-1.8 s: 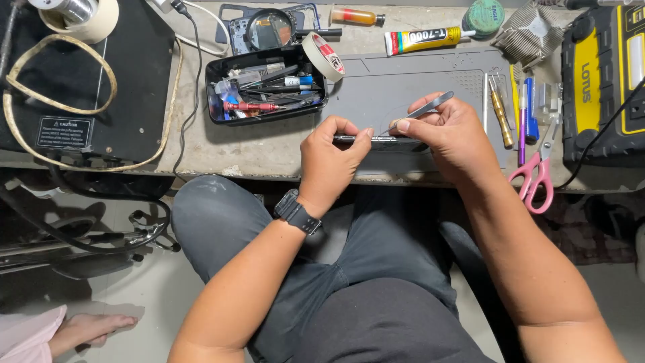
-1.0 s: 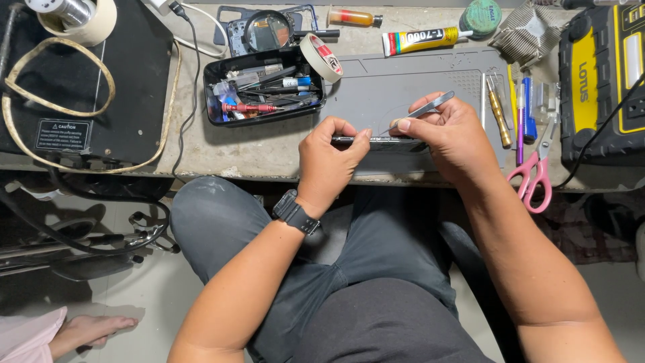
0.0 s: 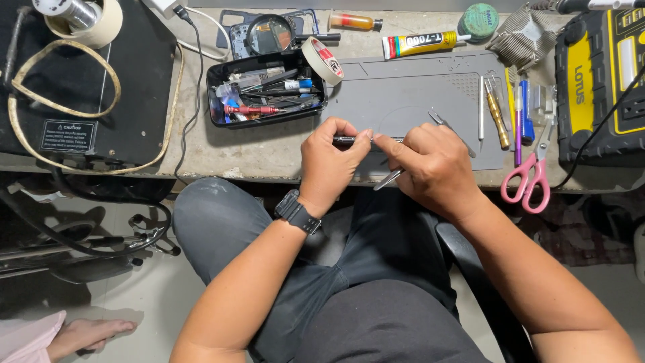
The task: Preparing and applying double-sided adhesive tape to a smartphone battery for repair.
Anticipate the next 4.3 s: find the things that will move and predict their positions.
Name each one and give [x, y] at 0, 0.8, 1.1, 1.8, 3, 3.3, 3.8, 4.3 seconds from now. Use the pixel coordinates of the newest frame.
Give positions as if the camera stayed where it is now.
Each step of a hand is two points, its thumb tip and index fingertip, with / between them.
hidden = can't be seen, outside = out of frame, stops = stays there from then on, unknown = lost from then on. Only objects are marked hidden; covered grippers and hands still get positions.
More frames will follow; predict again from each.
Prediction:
silver straight tweezers: [393, 176] [385, 179] [391, 183] [393, 177] [397, 175] [385, 171] [412, 169] [393, 170]

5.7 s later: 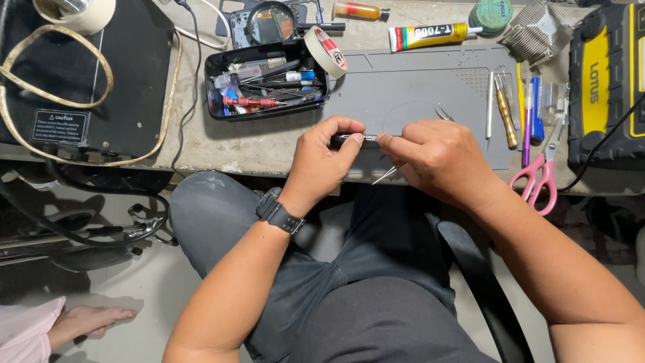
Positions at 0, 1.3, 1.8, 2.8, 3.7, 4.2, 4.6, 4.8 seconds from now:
opened smartphone with exposed battery: [374, 140] [386, 140] [384, 141] [385, 140] [388, 137] [388, 137] [377, 136] [373, 136]
silver straight tweezers: [389, 173] [433, 127] [423, 137] [427, 141] [431, 159] [436, 148] [395, 152] [387, 155]
left hand: [357, 136]/[362, 129] [371, 138]/[371, 136] [372, 139]/[372, 135] [372, 135]/[371, 131] [372, 126]/[370, 123] [368, 123]/[370, 119] [358, 119]/[367, 118] [358, 118]/[368, 118]
right hand: [392, 139]/[387, 144] [406, 134]/[420, 125] [399, 137]/[409, 134] [400, 139]/[411, 139] [400, 140]/[410, 146] [409, 140]/[421, 142] [409, 134]/[393, 133] [403, 133]/[382, 129]

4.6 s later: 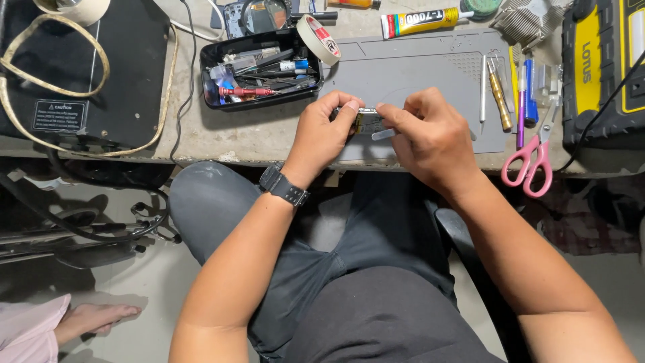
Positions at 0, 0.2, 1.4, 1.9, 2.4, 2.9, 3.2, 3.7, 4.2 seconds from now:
silver straight tweezers: [388, 133] [380, 137] [376, 153] [377, 154] [378, 155] [378, 152] stops
left hand: [352, 103]/[362, 103] [352, 103]/[362, 102] [360, 124]/[361, 115] [360, 123]/[362, 114] [359, 124]/[360, 117] [357, 123]/[361, 117] [355, 121]/[362, 113] [351, 122]/[357, 110] [353, 122]/[359, 119]
right hand: [402, 115]/[386, 114] [396, 114]/[375, 111] [389, 130]/[373, 121] [391, 129]/[373, 121] [392, 131]/[373, 122] [394, 130]/[373, 118] stops

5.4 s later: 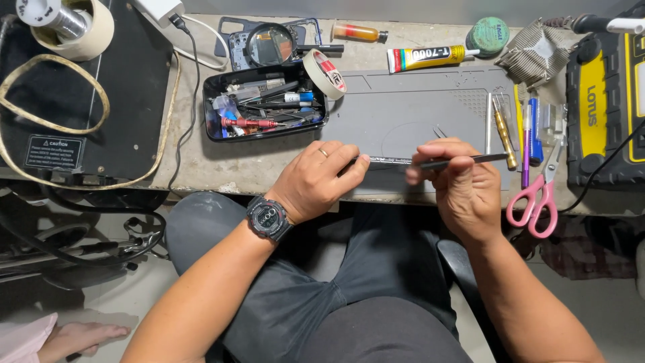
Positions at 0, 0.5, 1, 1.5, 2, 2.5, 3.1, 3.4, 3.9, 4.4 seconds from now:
opened smartphone with exposed battery: [388, 162] [382, 163] [379, 161] [378, 162] [386, 159] [385, 158] [386, 158] [380, 158] [377, 157] [373, 161]
silver straight tweezers: [459, 161] [413, 212] [407, 214] [408, 214] [420, 208] [417, 208] [421, 206] [415, 204] [411, 202] [409, 171]
left hand: [358, 161]/[362, 161] [358, 162]/[363, 162] [355, 162]/[363, 161] [356, 162]/[362, 162] [360, 160]/[372, 154] [361, 162]/[373, 153] [359, 161]/[373, 152] [357, 162]/[368, 152] [357, 160]/[365, 147] [358, 163]/[361, 153]
right hand: [471, 162]/[424, 152] [385, 180]/[388, 184] [383, 180]/[385, 186] [384, 179]/[385, 188] [391, 176]/[394, 183] [387, 176]/[391, 180] [390, 174]/[395, 179] [385, 175]/[390, 180] [380, 172]/[385, 177] [383, 165]/[400, 168]

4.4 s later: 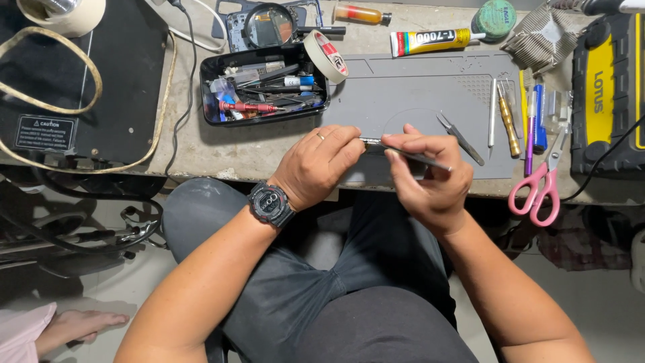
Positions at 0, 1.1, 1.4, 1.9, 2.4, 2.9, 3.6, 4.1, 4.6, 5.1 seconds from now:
opened smartphone with exposed battery: [376, 145] [381, 146] [381, 146] [380, 146] [380, 146] [395, 150] [381, 138] [371, 157] [380, 159] [387, 158]
silver straight tweezers: [413, 156] [414, 152] [413, 151] [412, 151] [415, 151] [511, 105] [468, 123] [443, 134] stops
left hand: [360, 148]/[364, 138] [359, 147]/[369, 145] [358, 147]/[368, 144] [358, 147]/[369, 143] [359, 153]/[366, 142] [359, 147]/[364, 132] [345, 138]/[348, 134] [347, 145]/[348, 134] [350, 189]/[352, 127] [348, 181]/[353, 127]
right hand: [386, 149]/[404, 153] [388, 145]/[405, 148] [387, 145]/[404, 148] [387, 144]/[402, 147] [390, 145]/[409, 149] [488, 107]/[485, 101] [437, 144]/[429, 126] [421, 156]/[422, 150] [419, 158]/[421, 151] [417, 129]/[414, 124]

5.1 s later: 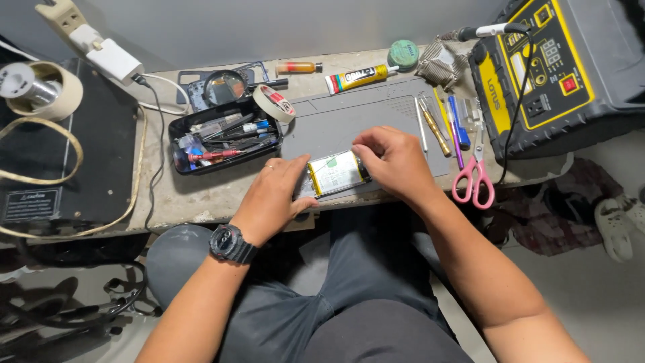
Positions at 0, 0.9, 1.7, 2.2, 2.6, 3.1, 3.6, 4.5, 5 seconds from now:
opened smartphone with exposed battery: [334, 173] [315, 180] stops
white tape roll with red-printed core: [274, 104] [270, 92] [282, 218] [231, 225] [242, 234] [241, 236] [256, 229] [267, 235] [267, 241]
left hand: [313, 203]/[307, 156] [274, 154]/[275, 157] [249, 205]/[257, 169] [250, 235]/[240, 233] [266, 240]/[258, 242] [267, 243]/[259, 244] [252, 239]/[253, 233] [260, 243]/[270, 246] [248, 249]/[259, 250]
right hand: [359, 147]/[355, 144] [272, 110]/[274, 104] [307, 227]/[307, 229] [281, 206]/[279, 201] [274, 221]/[266, 210] [268, 222]/[260, 217] [278, 218]/[281, 202] [277, 220]/[259, 218] [278, 235]/[264, 219]

